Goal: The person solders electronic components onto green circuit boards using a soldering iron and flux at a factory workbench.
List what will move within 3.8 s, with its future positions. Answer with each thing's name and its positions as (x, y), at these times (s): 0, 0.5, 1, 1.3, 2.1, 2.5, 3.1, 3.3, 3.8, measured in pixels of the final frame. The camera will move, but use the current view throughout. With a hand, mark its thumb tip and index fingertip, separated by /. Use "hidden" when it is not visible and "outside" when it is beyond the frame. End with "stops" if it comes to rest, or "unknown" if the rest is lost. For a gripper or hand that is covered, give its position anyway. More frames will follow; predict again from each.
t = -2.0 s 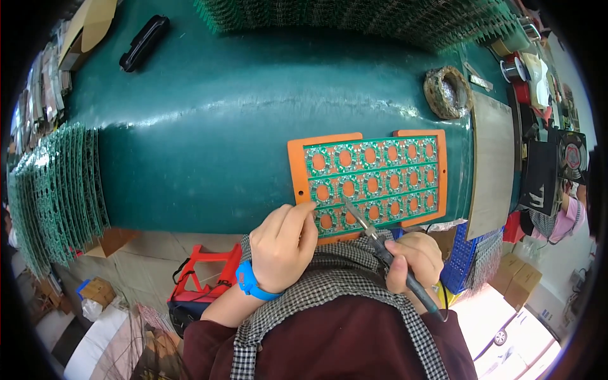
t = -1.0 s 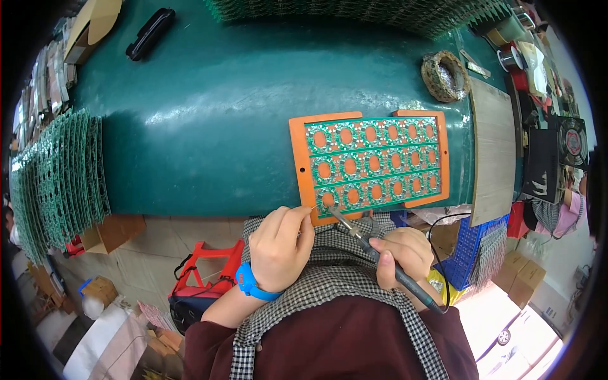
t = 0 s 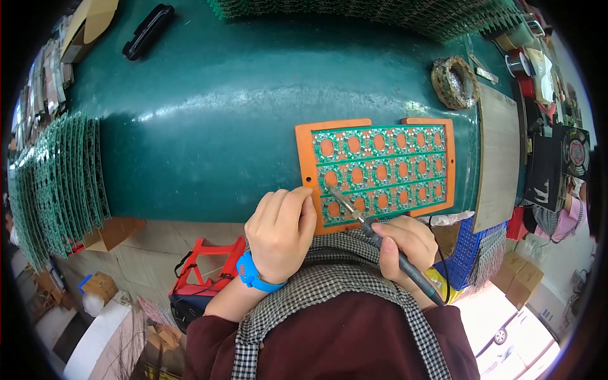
soldering iron: (382, 240) (388, 237) (381, 214) (377, 213) (464, 180) (455, 190) (463, 192) (534, 248) (519, 23)
green circuit board panel: (382, 173) (382, 173) (382, 173) (382, 173) (378, 165) (376, 166) (382, 170) (383, 160) (37, 206)
thin solder wire: (319, 189) (323, 184) (317, 159) (319, 160) (315, 177) (313, 185) hidden hidden hidden
left hand: (302, 198)/(306, 192) (301, 195)/(305, 187) (302, 168)/(303, 163) (305, 171)/(306, 164) (306, 192)/(301, 195) (312, 178)/(299, 186) (315, 182)/(307, 178) (306, 179)/(293, 164) (63, 256)/(58, 264)
right hand: (380, 237)/(380, 225) (382, 231)/(382, 220) (377, 205)/(375, 194) (375, 206)/(373, 195) (452, 172)/(461, 158) (447, 185)/(449, 171) (458, 187)/(462, 175) (537, 223)/(534, 212) (509, 14)/(515, 10)

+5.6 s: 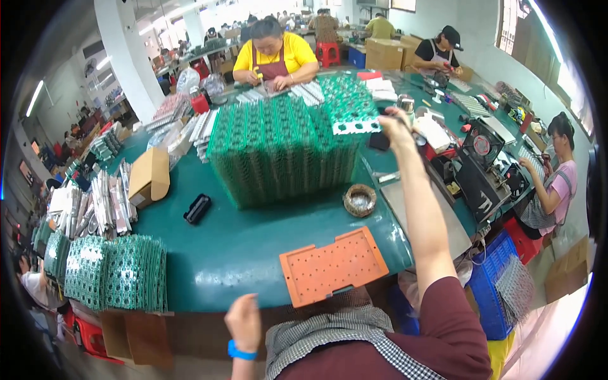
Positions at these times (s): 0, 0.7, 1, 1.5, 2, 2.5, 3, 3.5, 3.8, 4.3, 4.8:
soldering iron: (404, 128) (370, 199) (379, 251) (403, 243) (392, 252) (400, 246) (461, 275) (482, 288) (431, 254) (384, 238) (467, 261)
orange soldering jig: (333, 266) (330, 266) (328, 266) (326, 264) (314, 262) (316, 259) (322, 260) stops
green circuit board panel: (348, 103) (318, 236) (327, 259) (330, 266) (317, 264) (319, 260) stops
gray rectangular plate: (426, 217) (426, 217) (426, 217) (426, 217) (426, 217) (426, 217) (426, 217) (431, 236) (338, 277) (320, 273) (394, 269)
left hand: (235, 302)/(237, 297) (307, 306)/(298, 303) (306, 307)/(297, 305) (309, 310)/(289, 298) (296, 305)/(276, 290) (293, 289)/(285, 274) (287, 287)/(283, 273) (249, 286)/(258, 280) (256, 280)/(263, 267) (263, 282)/(255, 270) (269, 279)/(272, 270)
right hand: (376, 120)/(383, 111) (365, 224)/(361, 218) (379, 268)/(370, 263) (390, 259)/(388, 252) (379, 260)/(379, 255) (385, 257)/(387, 249) (458, 262)/(465, 266) (472, 275)/(479, 275) (417, 257)/(423, 250) (376, 250)/(378, 244) (456, 268)/(464, 263)

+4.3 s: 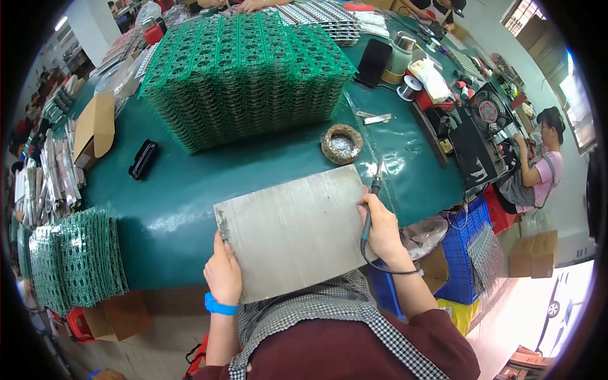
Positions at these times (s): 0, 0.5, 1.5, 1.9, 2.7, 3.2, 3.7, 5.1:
soldering iron: (372, 198) (457, 236) (372, 223) (396, 234) (368, 222) (395, 213) (382, 219) (384, 238)
gray rectangular plate: (295, 233) (377, 231) (416, 180) stops
thin solder wire: hidden hidden hidden (175, 262) (175, 218) (250, 208) (325, 198) (273, 254)
left hand: (228, 247)/(217, 231) (234, 249)/(238, 236) (251, 253)/(238, 240) (182, 266)/(196, 258) (179, 231)/(180, 225) (299, 191)/(305, 177) (313, 211)/(317, 198) (322, 231)/(327, 218)
right hand: (362, 211)/(365, 204) (445, 242)/(453, 237) (350, 224)/(357, 219) (385, 239)/(384, 231) (352, 228)/(355, 215) (393, 221)/(396, 208) (377, 220)/(376, 210) (384, 235)/(381, 227)

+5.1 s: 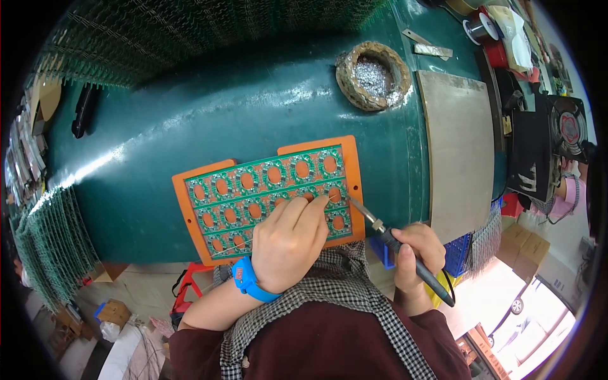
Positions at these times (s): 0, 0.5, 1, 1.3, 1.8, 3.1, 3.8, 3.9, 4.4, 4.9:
soldering iron: (399, 248) (407, 225) (404, 245) (399, 247) (393, 246) (391, 267) (384, 272) (384, 272) (387, 254) (387, 247)
thin solder wire: (237, 246) (237, 243) (240, 243) (242, 244) (242, 245) (251, 252) (330, 227) (331, 229) (325, 206) (327, 202)
left hand: (314, 211)/(324, 197) (305, 213)/(319, 190) (312, 221)/(326, 199) (314, 218)/(329, 195) (317, 221)/(331, 194) (323, 233)/(337, 217) (315, 238)/(321, 230) (315, 238)/(321, 230) (309, 216)/(313, 210) (309, 211)/(315, 203)
right hand: (401, 244)/(400, 229) (403, 227)/(407, 211) (416, 247)/(409, 237) (403, 243)/(401, 236) (391, 241)/(393, 232) (390, 262)/(391, 256) (381, 266)/(381, 259) (382, 267)/(382, 259) (390, 249)/(389, 242) (387, 242)/(387, 234)

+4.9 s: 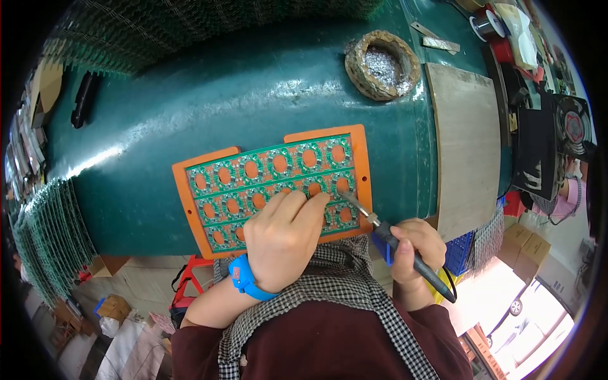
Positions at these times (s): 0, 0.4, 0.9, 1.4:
soldering iron: (395, 242) (394, 218) (394, 219) (385, 220)
thin solder wire: (333, 194) (327, 163) (321, 160) (321, 163)
left hand: (315, 204)/(321, 195) (312, 175)/(314, 167) (301, 177)/(307, 163) (301, 178)/(309, 167)
right hand: (395, 237)/(395, 228) (392, 211)/(393, 202) (393, 213)/(394, 204) (386, 217)/(386, 208)

